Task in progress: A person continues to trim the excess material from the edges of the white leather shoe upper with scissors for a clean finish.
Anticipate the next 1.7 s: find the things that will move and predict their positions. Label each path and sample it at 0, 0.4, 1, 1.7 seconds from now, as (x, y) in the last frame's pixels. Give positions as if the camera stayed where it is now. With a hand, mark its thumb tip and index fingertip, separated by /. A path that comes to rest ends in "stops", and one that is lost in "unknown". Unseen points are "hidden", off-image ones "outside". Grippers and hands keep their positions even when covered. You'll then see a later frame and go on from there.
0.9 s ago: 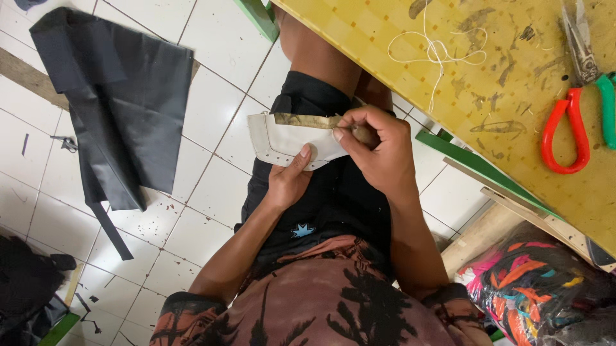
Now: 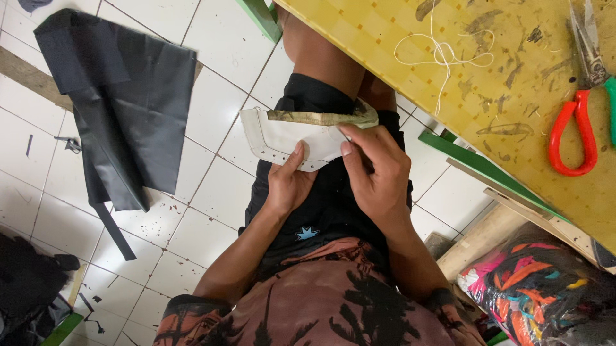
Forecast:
white leather shoe upper: (304, 136) (304, 135) (304, 136) (316, 146)
left hand: (301, 151)/(305, 127) (297, 151)/(303, 127) (298, 151)/(301, 127) (318, 166)/(321, 143)
right hand: (348, 142)/(342, 126) (346, 147)/(340, 130) (345, 146)/(338, 131) (359, 151)/(345, 140)

